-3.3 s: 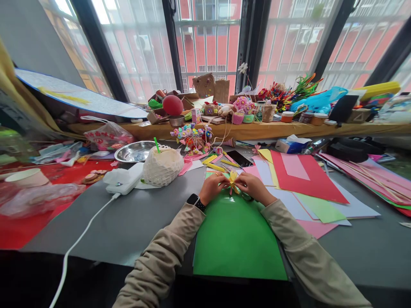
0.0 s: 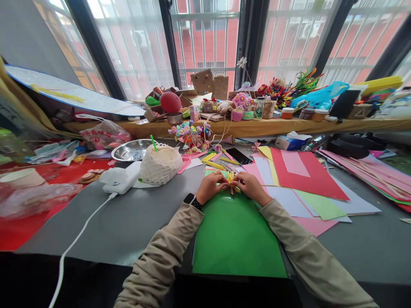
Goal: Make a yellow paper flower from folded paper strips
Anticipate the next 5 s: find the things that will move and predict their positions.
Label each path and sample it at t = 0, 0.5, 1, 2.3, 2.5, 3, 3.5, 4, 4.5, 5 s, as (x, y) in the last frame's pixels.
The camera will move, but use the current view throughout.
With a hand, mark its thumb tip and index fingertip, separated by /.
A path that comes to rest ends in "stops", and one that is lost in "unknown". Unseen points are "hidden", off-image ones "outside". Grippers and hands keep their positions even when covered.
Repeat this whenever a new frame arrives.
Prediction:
yellow and pink folded paper flower: (230, 181) (231, 182) (231, 179) (235, 178) (234, 178) (230, 180) (232, 187) (233, 189) stops
thin wooden stick: hidden hidden hidden (235, 165) (236, 166) (238, 164) (230, 171) (229, 175) stops
left hand: (228, 185)/(227, 185) (227, 185)/(227, 185) (227, 183)/(226, 183) (230, 182)/(223, 180) (234, 187)/(225, 182) (224, 178)/(219, 171) (227, 187)/(229, 180) (234, 189)/(232, 183) stops
right hand: (231, 183)/(233, 184) (236, 184)/(234, 184) (234, 182)/(233, 183) (243, 169)/(242, 172) (244, 169)/(243, 172) (248, 167)/(246, 169) (233, 181)/(235, 178) (232, 184)/(234, 183) stops

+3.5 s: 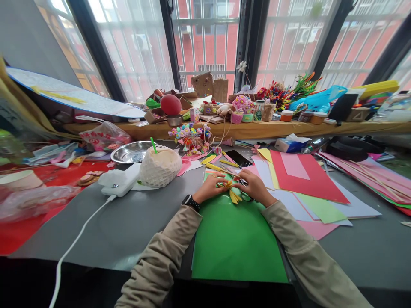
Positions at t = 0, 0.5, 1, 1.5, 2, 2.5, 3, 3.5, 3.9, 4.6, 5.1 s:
yellow and pink folded paper flower: (232, 190) (233, 192) (234, 192) (234, 192) (226, 195) (228, 191) (227, 183) (234, 187) (235, 189) (235, 191) (234, 193)
thin wooden stick: (230, 174) (229, 177) (228, 178) (229, 179) (230, 176) (228, 180) (230, 177) (231, 173) (234, 178) (260, 177) (260, 179)
left hand: (227, 190)/(229, 183) (234, 192)/(232, 186) (233, 191)/(231, 188) (233, 191)/(231, 187) (228, 189)/(233, 181) (233, 198)/(230, 193) (230, 187)/(227, 182) (232, 187)/(229, 187) (230, 188)/(230, 178) (230, 186)/(229, 191) (231, 190)/(231, 192)
right hand: (233, 184)/(235, 181) (232, 187)/(234, 185) (233, 185)/(235, 187) (232, 186)/(236, 187) (236, 183)/(234, 182) (234, 186)/(230, 183) (234, 182)/(235, 184) (238, 176)/(236, 174) (238, 180)/(235, 181) (231, 183)/(232, 187) (232, 186)/(231, 189)

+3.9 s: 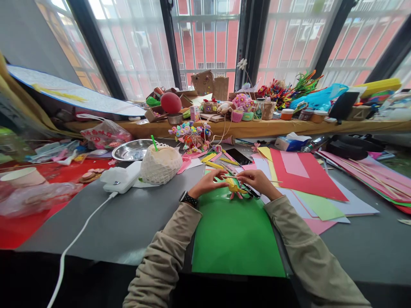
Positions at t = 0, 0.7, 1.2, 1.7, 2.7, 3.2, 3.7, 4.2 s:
yellow and pink folded paper flower: (234, 187) (235, 189) (234, 191) (230, 186) (227, 178) stops
thin wooden stick: (234, 176) (260, 175) (260, 176) (259, 178) (232, 175) hidden hidden hidden
left hand: (229, 185)/(229, 175) (230, 184)/(229, 188) (231, 187)/(231, 190) (227, 181)/(228, 183) (223, 172)/(225, 173) (224, 171)/(225, 167) (227, 175)/(225, 176) (226, 175)/(223, 176)
right hand: (237, 178)/(235, 179) (231, 181)/(232, 185) (231, 184)/(230, 186) (229, 180)/(228, 181) (230, 175)/(228, 176) (230, 175)/(229, 176) (229, 176)/(228, 177) (227, 176)/(226, 178)

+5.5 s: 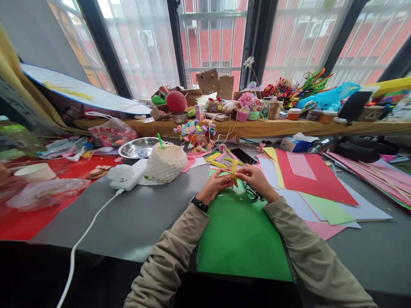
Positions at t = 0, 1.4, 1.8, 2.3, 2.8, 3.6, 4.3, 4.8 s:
left hand: (233, 177)/(230, 172) (233, 176)/(229, 176) (232, 175)/(228, 174) (233, 175)/(229, 175) (231, 172)/(228, 173) (232, 175)/(227, 176) (233, 180)/(232, 179) (231, 180)/(232, 180)

